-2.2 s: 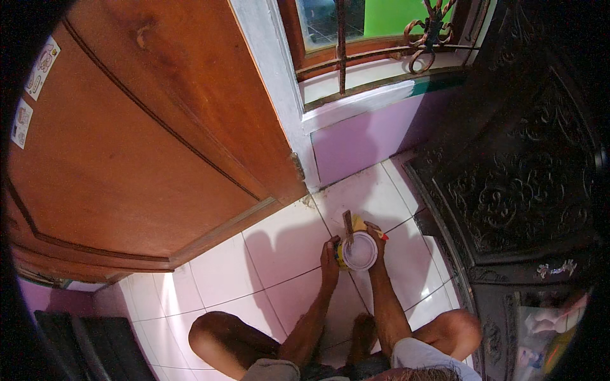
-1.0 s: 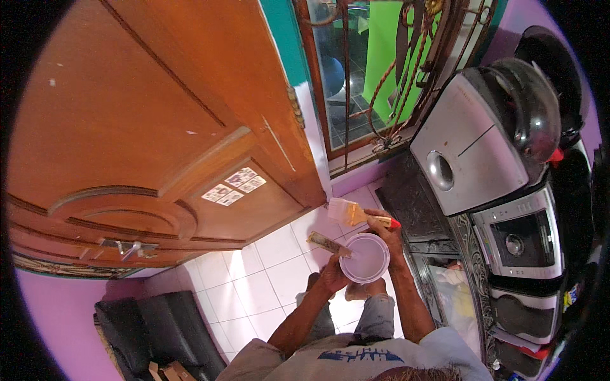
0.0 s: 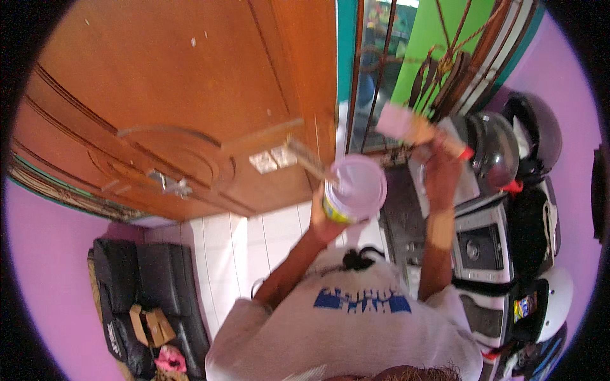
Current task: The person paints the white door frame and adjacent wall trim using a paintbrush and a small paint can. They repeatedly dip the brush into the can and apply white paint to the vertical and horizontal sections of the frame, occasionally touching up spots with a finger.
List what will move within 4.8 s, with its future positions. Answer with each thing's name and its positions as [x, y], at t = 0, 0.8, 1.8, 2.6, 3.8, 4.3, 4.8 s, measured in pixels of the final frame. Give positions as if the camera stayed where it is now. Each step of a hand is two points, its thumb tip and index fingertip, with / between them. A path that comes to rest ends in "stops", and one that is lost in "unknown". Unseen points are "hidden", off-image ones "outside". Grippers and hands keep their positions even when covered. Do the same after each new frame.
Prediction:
yellow paint can with stirring stick: [355, 190] [347, 173] [343, 172] [342, 167] [332, 176] [332, 186] [331, 185]
wooden paintbrush with red tip: [420, 131] [366, 143] [371, 131] [373, 125] [410, 33] [379, 9] [373, 11]
left hand: [319, 185]/[350, 178] [310, 180]/[340, 164] [303, 183]/[329, 165] [303, 178]/[327, 161] [298, 191]/[322, 169] [299, 203]/[320, 180] [298, 202]/[319, 180]
right hand: [438, 140]/[433, 136] [363, 146]/[367, 139] [363, 141]/[372, 128] [359, 113]/[370, 116] [419, 42]/[418, 32] [390, 13]/[388, 3] [380, 17]/[379, 7]

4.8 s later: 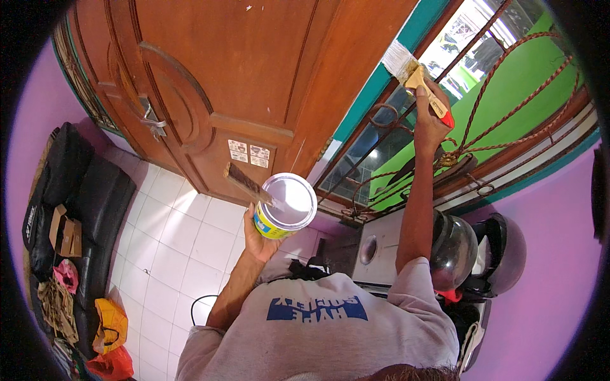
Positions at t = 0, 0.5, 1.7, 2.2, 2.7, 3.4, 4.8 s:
wooden paintbrush with red tip: [417, 80] [403, 95] [379, 116] [382, 120] [369, 129] [376, 158] [368, 140]
right hand: [420, 89]/[426, 80] [405, 104]/[411, 94] [379, 126]/[387, 117] [382, 130]/[388, 120] [370, 139]/[375, 128] [380, 168]/[383, 159] [370, 150]/[372, 141]

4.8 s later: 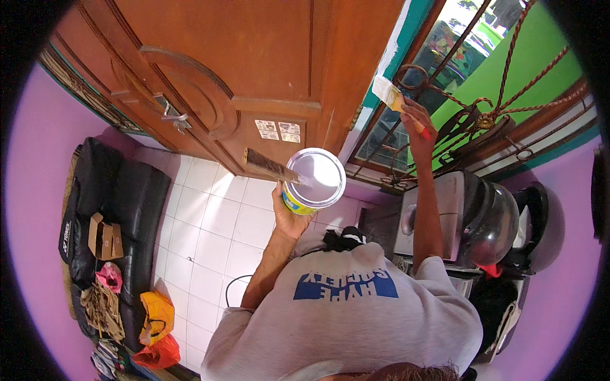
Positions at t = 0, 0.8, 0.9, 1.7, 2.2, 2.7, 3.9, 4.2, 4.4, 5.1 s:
wooden paintbrush with red tip: [399, 105] [397, 103] [397, 101] [385, 119] stops
right hand: [404, 116]/[404, 106] [400, 115]/[401, 105] [401, 113]/[402, 103] [388, 132]/[388, 122] [383, 136]/[384, 126] stops

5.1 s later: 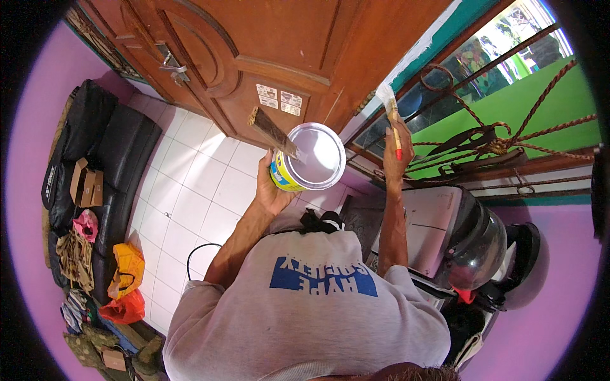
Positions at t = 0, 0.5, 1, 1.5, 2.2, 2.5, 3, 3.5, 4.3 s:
yellow paint can with stirring stick: [309, 158] [307, 157] [301, 158] [297, 156] [294, 153] [295, 153] [294, 154] [292, 154] [302, 156]
wooden paintbrush with red tip: [393, 116] [396, 119] [390, 125] [392, 119] [396, 120] [409, 110] [383, 127] [414, 111] [418, 92]
right hand: [389, 131]/[394, 121] [393, 134]/[398, 124] [391, 133]/[394, 125] [390, 128]/[394, 120] [389, 130]/[395, 124] [406, 117]/[411, 112] [379, 137]/[384, 129] [404, 123]/[412, 116] [420, 103]/[428, 91]

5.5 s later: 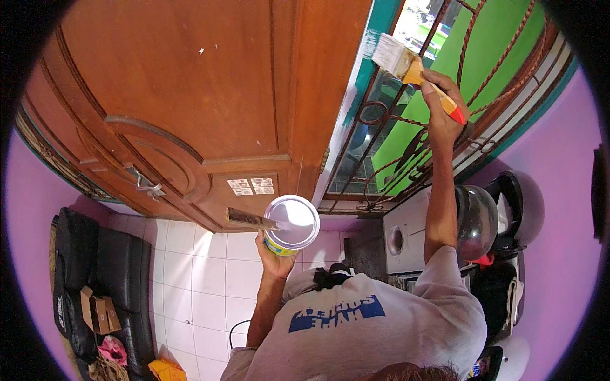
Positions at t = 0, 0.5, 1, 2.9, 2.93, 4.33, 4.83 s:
wooden paintbrush with red tip: [415, 73] [403, 62] [410, 67] [386, 100] [387, 100] [376, 115] [378, 122]
right hand: [422, 81]/[422, 71] [413, 72]/[412, 61] [420, 71]/[419, 61] [394, 111]/[395, 101] [394, 111]/[395, 102] [392, 115]/[385, 116] [392, 124]/[386, 124]

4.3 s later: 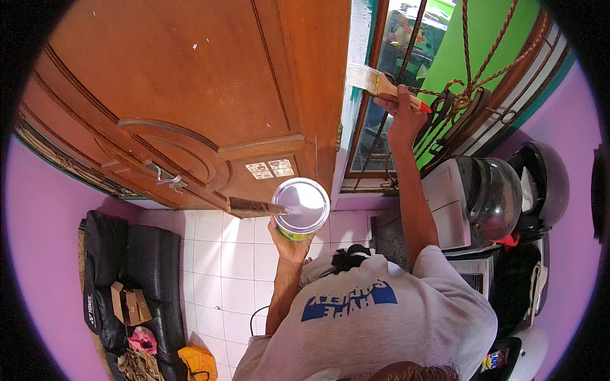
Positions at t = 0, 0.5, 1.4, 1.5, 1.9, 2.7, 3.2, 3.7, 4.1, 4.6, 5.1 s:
wooden paintbrush with red tip: [384, 88] [387, 94] [375, 107] [376, 109] [377, 115] [386, 113] [387, 93] [388, 91] [392, 89] [371, 129] [396, 15]
right hand: [400, 86]/[394, 88] [401, 95]/[395, 96] [389, 107]/[384, 106] [389, 110]/[384, 108] [388, 116]/[383, 115] [399, 114]/[392, 115] [403, 95]/[396, 96] [404, 91]/[396, 92] [410, 89]/[400, 90] [377, 132]/[373, 123] [404, 37]/[397, 18]

